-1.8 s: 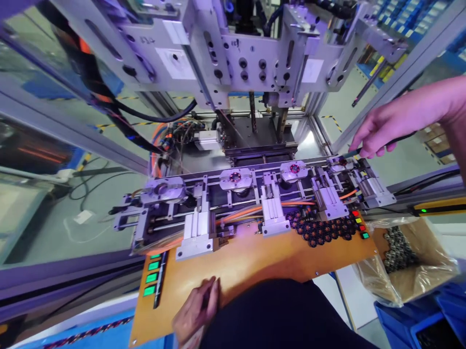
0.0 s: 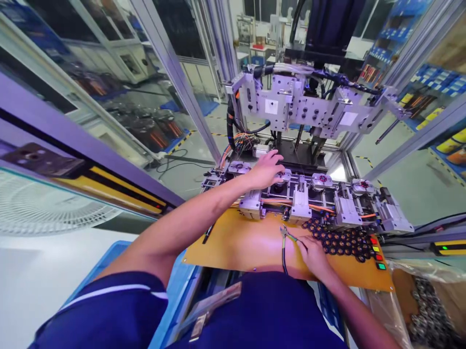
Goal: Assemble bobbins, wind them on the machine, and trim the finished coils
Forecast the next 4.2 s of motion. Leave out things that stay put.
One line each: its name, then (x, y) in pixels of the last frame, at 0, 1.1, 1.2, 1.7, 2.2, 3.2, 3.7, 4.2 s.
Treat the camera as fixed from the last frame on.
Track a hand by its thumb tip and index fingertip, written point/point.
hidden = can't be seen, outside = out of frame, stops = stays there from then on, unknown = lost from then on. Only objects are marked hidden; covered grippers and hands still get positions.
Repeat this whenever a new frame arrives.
copper-wound coil: hidden (281, 171) (284, 169) (263, 206) (244, 228) (240, 239) stops
copper-wound coil: (322, 178) (322, 178) (318, 175) (294, 225) (279, 238) (246, 234) stops
left hand: (280, 180)/(283, 173) (282, 178)/(281, 177) (284, 173)/(283, 172) (265, 215)/(262, 214) (253, 237)/(228, 229) (249, 248)/(247, 230) (250, 240)/(251, 233) (247, 240)/(247, 226)
right hand: (292, 241)/(293, 243) (322, 178)/(323, 178) (319, 182)/(320, 183) (292, 235)/(292, 229) (278, 249)/(277, 239) (369, 194)/(365, 185) (359, 185)/(365, 186) unknown

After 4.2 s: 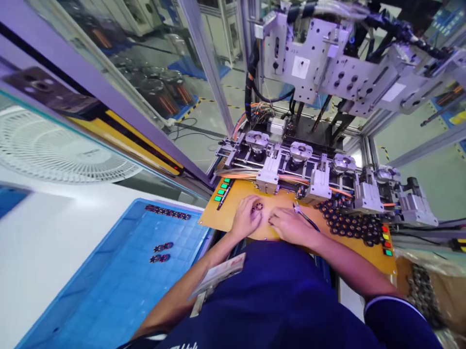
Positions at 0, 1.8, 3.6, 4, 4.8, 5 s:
black marker pen: (225, 196) (219, 201) (243, 254) (224, 268) (227, 264) (228, 261)
black unwound bobbin: hidden (193, 237) (155, 237) (172, 252) (180, 232) (190, 233)
left hand: (259, 212)/(260, 199) (185, 240)/(202, 227) (136, 253)/(175, 223) (147, 268)/(197, 234) (174, 240)/(192, 215) (190, 240)/(198, 216)

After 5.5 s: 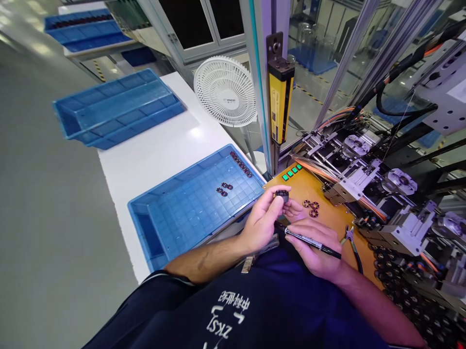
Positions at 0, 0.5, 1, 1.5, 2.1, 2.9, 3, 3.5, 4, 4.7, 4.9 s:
black marker pen: (309, 241) (295, 189) (293, 182) stops
black unwound bobbin: (282, 197) (267, 190) (287, 202) (299, 199) (325, 177) (356, 144) (356, 144) (352, 143) (356, 146) stops
black unwound bobbin: hidden hidden hidden hidden hidden hidden hidden hidden hidden (394, 286) (379, 279)
left hand: (283, 199)/(293, 192) (267, 197)/(265, 177) (280, 198)/(284, 192) (296, 203)/(302, 195) (296, 206)/(298, 189) (297, 204)/(297, 201) (297, 204)/(298, 201) (297, 204)/(298, 201) (296, 205)/(296, 202) (316, 215)/(314, 209) (336, 242)/(334, 235)
right hand: (290, 236)/(286, 234) (289, 188)/(293, 184) (295, 210)/(285, 201) (305, 209)/(296, 204) (330, 178)/(325, 179) (358, 146)/(354, 148) (358, 146)/(354, 148) (362, 155)/(351, 152) (451, 270)/outside (384, 288)/(379, 280) (377, 284)/(372, 278)

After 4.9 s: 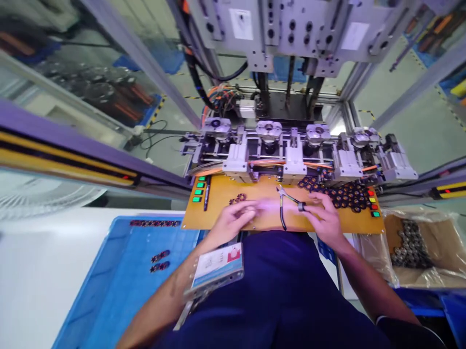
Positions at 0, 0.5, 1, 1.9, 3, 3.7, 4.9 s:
black unwound bobbin: (301, 207) (257, 209) (267, 123) (267, 125) stops
black unwound bobbin: hidden hidden hidden hidden (312, 210) (315, 148) (319, 130)
left hand: (257, 213)/(260, 206) (261, 219)/(261, 205) (220, 209)/(219, 202) (224, 208)/(222, 203) (267, 218)/(270, 201) (239, 210)/(231, 193) (227, 206)/(215, 195)
right hand: (306, 209)/(302, 209) (262, 215)/(258, 217) (271, 122)/(269, 125) (280, 131)/(269, 132) (316, 216)/(312, 214) (317, 157)/(314, 157) (331, 141)/(317, 136)

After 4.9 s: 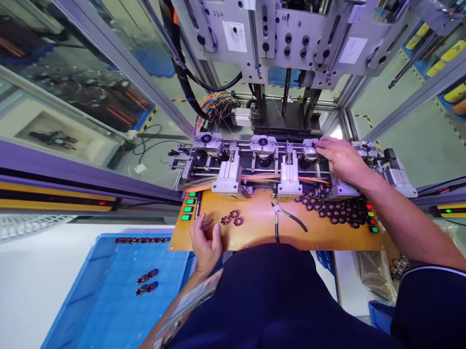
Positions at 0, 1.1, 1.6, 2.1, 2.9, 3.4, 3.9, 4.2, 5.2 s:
black unwound bobbin: hidden (340, 220) (289, 250) (373, 147) (363, 148) (368, 149) stops
left hand: (218, 226)/(205, 215) (254, 228)/(254, 219) (292, 259)/(298, 238) (215, 231)/(206, 220) (224, 229)/(206, 215) (226, 228)/(208, 213) (231, 223)/(214, 208) (231, 224)/(212, 209) (226, 225)/(208, 211)
right hand: (326, 158)/(312, 152) (334, 230)/(328, 227) (293, 257)/(289, 255) (373, 151)/(371, 152) (369, 150)/(361, 151) (382, 163)/(367, 151) (402, 218)/(405, 202) (391, 169)/(377, 151) (424, 217)/(425, 197)

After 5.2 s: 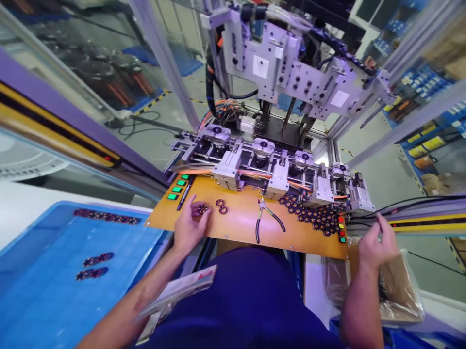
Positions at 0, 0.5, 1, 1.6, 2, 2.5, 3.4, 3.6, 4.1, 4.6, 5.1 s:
copper-wound coil: (202, 208) (192, 213) (189, 211) (192, 213) (161, 245) outside outside outside outside outside outside
left hand: (210, 211)/(196, 194) (204, 210)/(185, 195) (195, 214)/(183, 199) (205, 212)/(192, 194) (178, 231)/(163, 220) outside outside outside outside outside outside
right hand: (374, 223)/(376, 209) (345, 237)/(344, 241) unknown

